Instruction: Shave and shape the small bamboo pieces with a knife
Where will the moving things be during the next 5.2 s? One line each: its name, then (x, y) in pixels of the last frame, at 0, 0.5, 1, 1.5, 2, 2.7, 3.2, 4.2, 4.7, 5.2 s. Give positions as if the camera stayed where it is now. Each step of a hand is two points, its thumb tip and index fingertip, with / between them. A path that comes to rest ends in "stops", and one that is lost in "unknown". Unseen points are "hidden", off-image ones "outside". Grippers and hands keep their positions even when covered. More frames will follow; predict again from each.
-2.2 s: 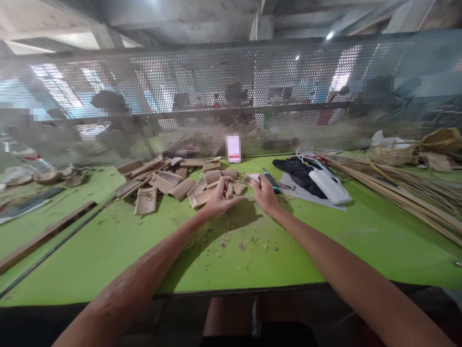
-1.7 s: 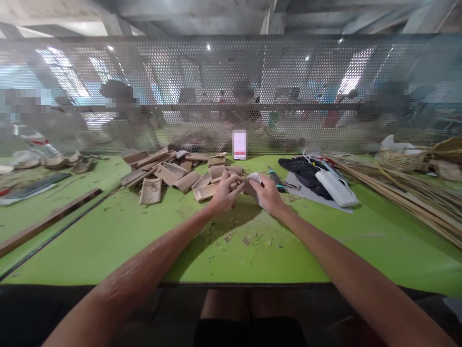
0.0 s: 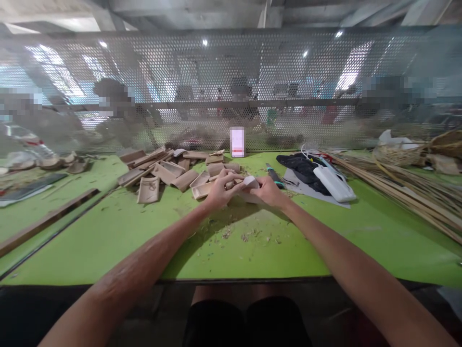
small grey sandpaper sheet: (250, 187) (248, 188) (247, 186) (245, 185) (248, 188) (248, 188) (250, 187) (249, 186) (250, 175) (245, 179)
left hand: (244, 184)/(244, 180) (243, 183)/(242, 182) (240, 182)/(239, 181) (238, 178)/(237, 178) (240, 180)/(240, 178) (243, 182)/(242, 181) (243, 183)/(242, 181) (243, 184)/(239, 175) (244, 192)/(236, 171) (246, 189)/(244, 181)
right hand: (243, 190)/(245, 191) (246, 188)/(240, 170) (248, 180)/(243, 173) (248, 181)/(243, 170) (245, 178)/(242, 176) (246, 176)/(244, 177) (245, 177)/(244, 177) (246, 177)/(244, 177) (248, 175)/(247, 182) (241, 182)/(234, 174)

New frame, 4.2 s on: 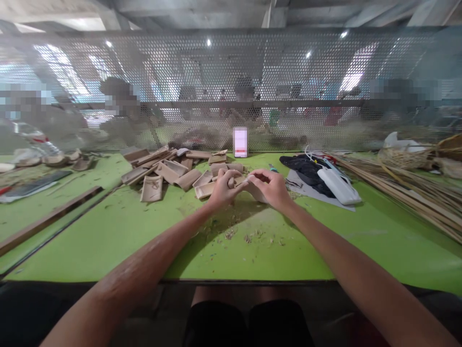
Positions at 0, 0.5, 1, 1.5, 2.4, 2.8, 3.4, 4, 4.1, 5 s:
small curved bamboo piece: (232, 183) (235, 181) (235, 182) (238, 186) (242, 181) (242, 184) (246, 184) (236, 178) (237, 183) (238, 192)
small grey sandpaper sheet: (253, 187) (253, 176) (249, 179) (246, 182) (252, 178) (251, 180) (265, 172) (267, 173) (267, 172) (251, 189)
left hand: (247, 184)/(242, 176) (247, 192)/(239, 171) (250, 190)/(248, 182) (252, 191)/(246, 194) (250, 195)/(245, 194) (251, 195)/(244, 195) (258, 195)/(254, 196) (247, 185)/(245, 174) (248, 188)/(244, 173) (245, 202)/(250, 192)
right hand: (250, 177)/(248, 177) (252, 176)/(251, 183) (245, 182)/(238, 174) (243, 181)/(238, 177) (243, 179)/(240, 183) (244, 179)/(241, 183) (259, 170)/(257, 176) (263, 170)/(259, 170) (264, 170)/(260, 170) (246, 183)/(246, 185)

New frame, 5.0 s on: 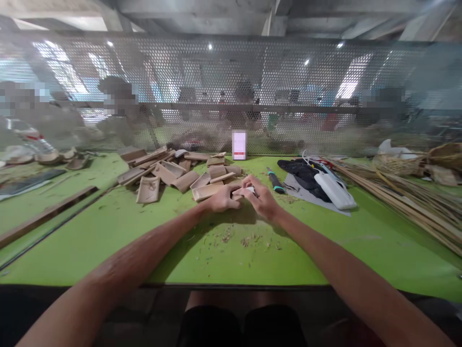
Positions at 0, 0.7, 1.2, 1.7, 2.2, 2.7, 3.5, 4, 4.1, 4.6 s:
small curved bamboo piece: (236, 194) (234, 193) (233, 194) (233, 192) (234, 188) (236, 189) (239, 184) (239, 188) (239, 188) (239, 194)
small grey sandpaper sheet: (249, 191) (246, 190) (245, 193) (245, 190) (248, 185) (249, 183) (261, 181) (246, 185) (246, 184) (243, 189)
left hand: (243, 204)/(248, 195) (241, 203)/(242, 198) (240, 203)/(240, 198) (239, 203)/(239, 198) (240, 202)/(240, 197) (240, 202)/(240, 197) (246, 191)/(243, 176) (254, 198)/(250, 178) (253, 200)/(251, 178) (251, 206)/(254, 183)
right hand: (244, 185)/(245, 188) (242, 185)/(234, 192) (241, 185)/(232, 191) (240, 184)/(235, 191) (240, 184)/(235, 189) (240, 183)/(233, 191) (254, 172)/(249, 170) (239, 186)/(228, 174) (241, 184)/(230, 169) (239, 186)/(230, 170)

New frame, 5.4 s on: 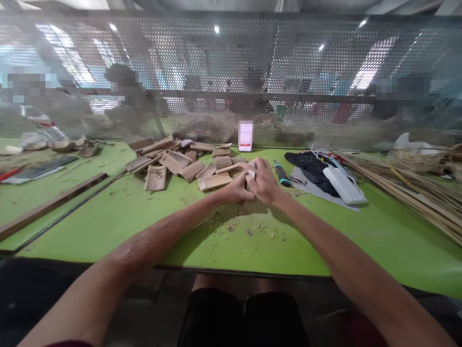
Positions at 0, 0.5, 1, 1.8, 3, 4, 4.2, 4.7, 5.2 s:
right hand: (246, 178)/(235, 164) (249, 177)/(239, 165) (249, 181)/(235, 170) (248, 178)/(236, 165) (247, 180)/(238, 169) (249, 179)/(237, 171) stops

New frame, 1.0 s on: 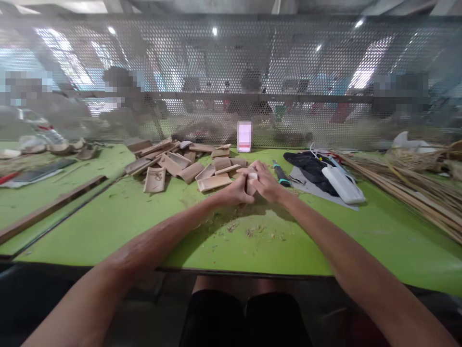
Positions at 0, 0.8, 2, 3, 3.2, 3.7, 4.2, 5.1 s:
small grey sandpaper sheet: (253, 177) (251, 174) (253, 177) (251, 177) (247, 183) (249, 181) (251, 181) (248, 185)

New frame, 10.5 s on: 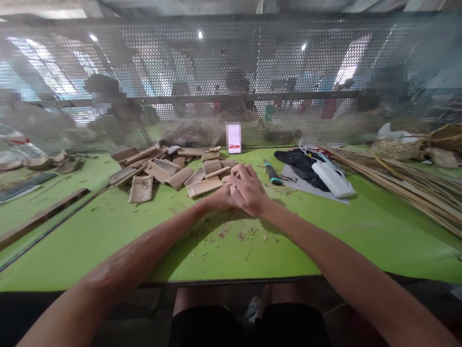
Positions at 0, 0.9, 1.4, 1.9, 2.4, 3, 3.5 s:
small grey sandpaper sheet: (234, 186) (236, 182) (233, 185) (240, 180) (252, 199) stops
right hand: (234, 179)/(226, 178) (235, 178)/(225, 178) (234, 179)/(222, 181) (237, 177)/(223, 179) (244, 175)/(233, 177) (249, 171)/(239, 175) (246, 173)/(237, 176)

